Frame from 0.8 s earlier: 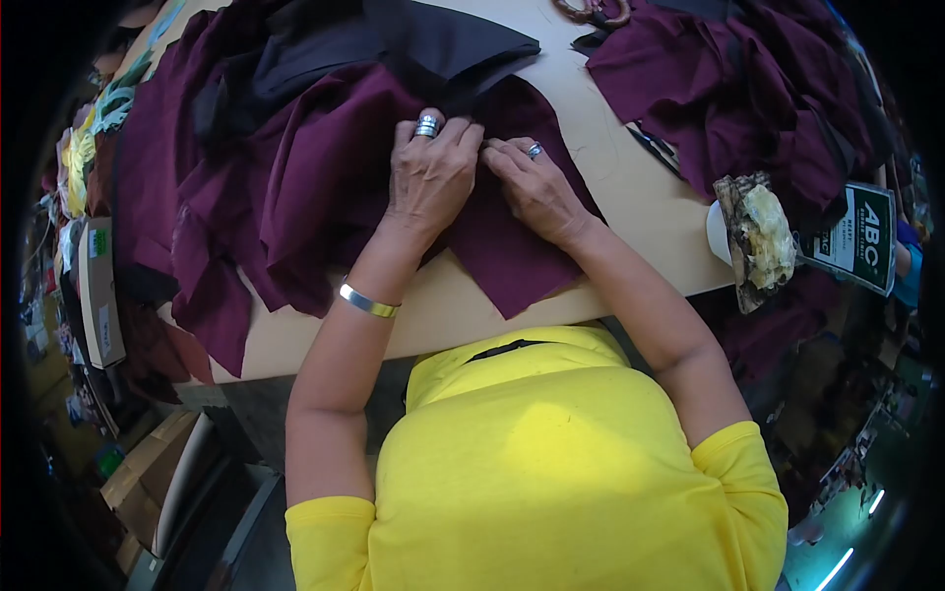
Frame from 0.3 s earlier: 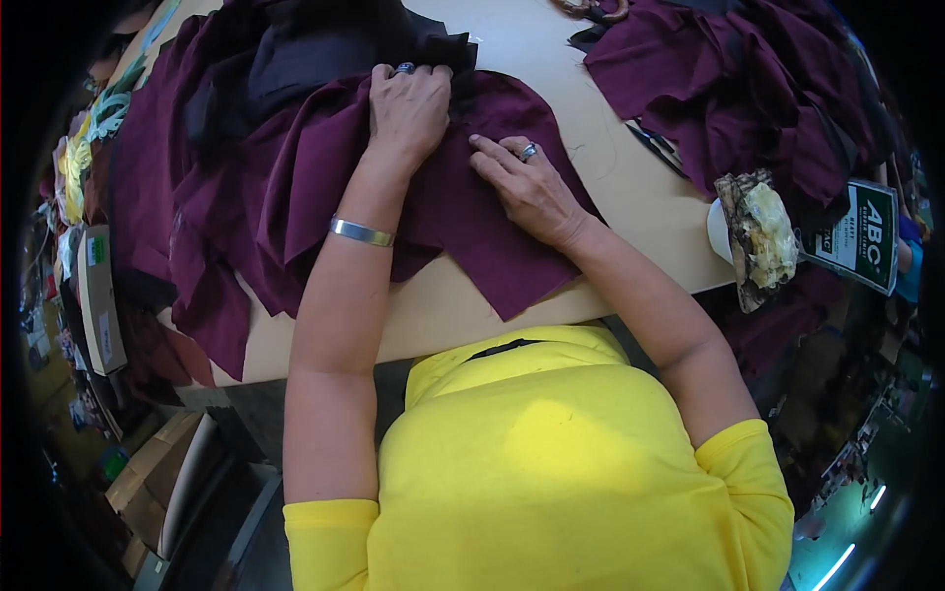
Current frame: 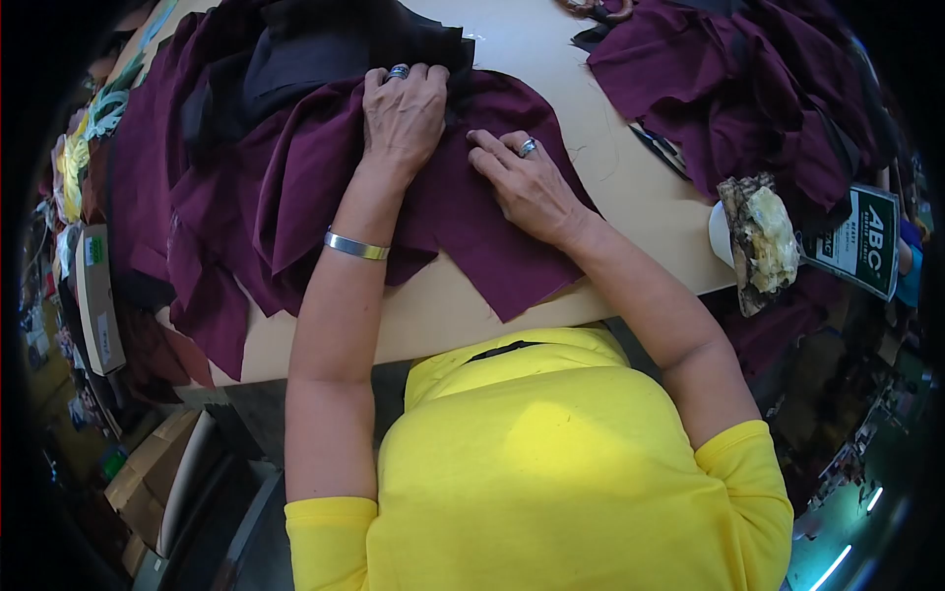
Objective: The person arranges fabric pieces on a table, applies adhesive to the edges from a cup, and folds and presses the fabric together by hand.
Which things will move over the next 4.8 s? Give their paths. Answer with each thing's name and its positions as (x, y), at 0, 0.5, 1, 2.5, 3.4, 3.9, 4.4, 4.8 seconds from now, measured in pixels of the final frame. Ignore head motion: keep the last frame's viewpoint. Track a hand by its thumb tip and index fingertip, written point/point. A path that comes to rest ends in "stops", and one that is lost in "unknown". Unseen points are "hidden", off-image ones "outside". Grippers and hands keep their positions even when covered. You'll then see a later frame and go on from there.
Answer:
maroon fabric piece: (440, 192) (439, 195) (443, 196) (424, 178) (442, 175) (443, 184) (446, 189) (447, 193)
black fabric piece: (334, 47) (332, 53) (345, 52) (353, 32) (384, 27) stops
glue-crusted cardboard lid: (760, 241) (760, 241) (760, 241) (760, 241) (764, 242) (784, 229) (798, 244) (801, 234)
left hand: (438, 89)/(436, 78) (448, 91)/(440, 81) (465, 120)/(448, 80) (457, 111)/(439, 60) (461, 126)/(445, 72) (470, 150)/(457, 86) unknown
right hand: (492, 176)/(475, 157) (479, 175)/(468, 155) (558, 278)/(544, 258) (490, 185)/(466, 165) (759, 264)/(814, 215) (787, 248)/(826, 204) (795, 258)/(821, 232) (727, 267)/(744, 238)

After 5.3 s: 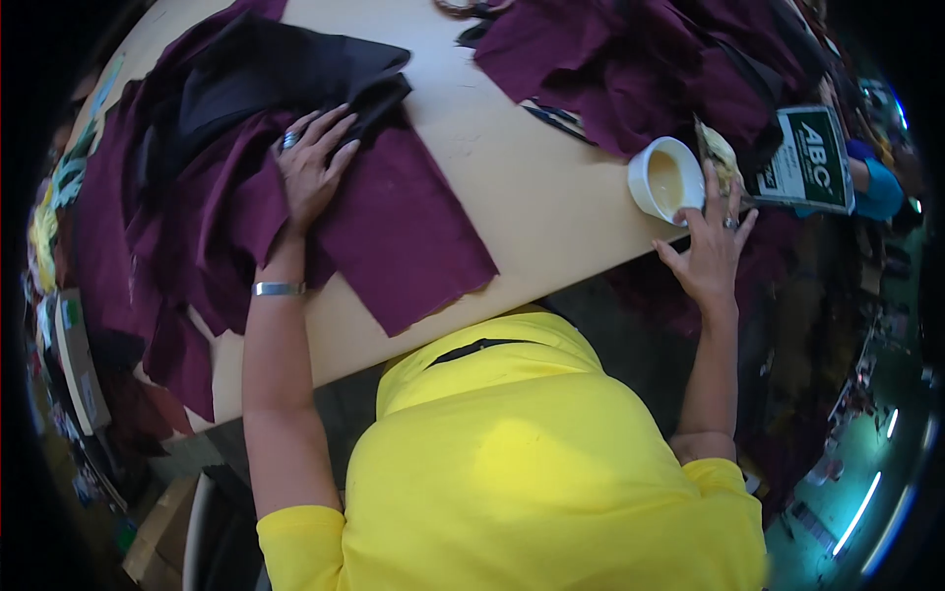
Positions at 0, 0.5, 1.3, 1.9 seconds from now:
black fabric piece: (278, 77) (248, 97) (252, 105) (253, 108)
left hand: (349, 143)/(349, 115) (341, 127)/(335, 127) stops
right hand: (667, 244)/(684, 224) (387, 167)/(365, 159) (404, 188)/(377, 182) (445, 241)/(410, 232)

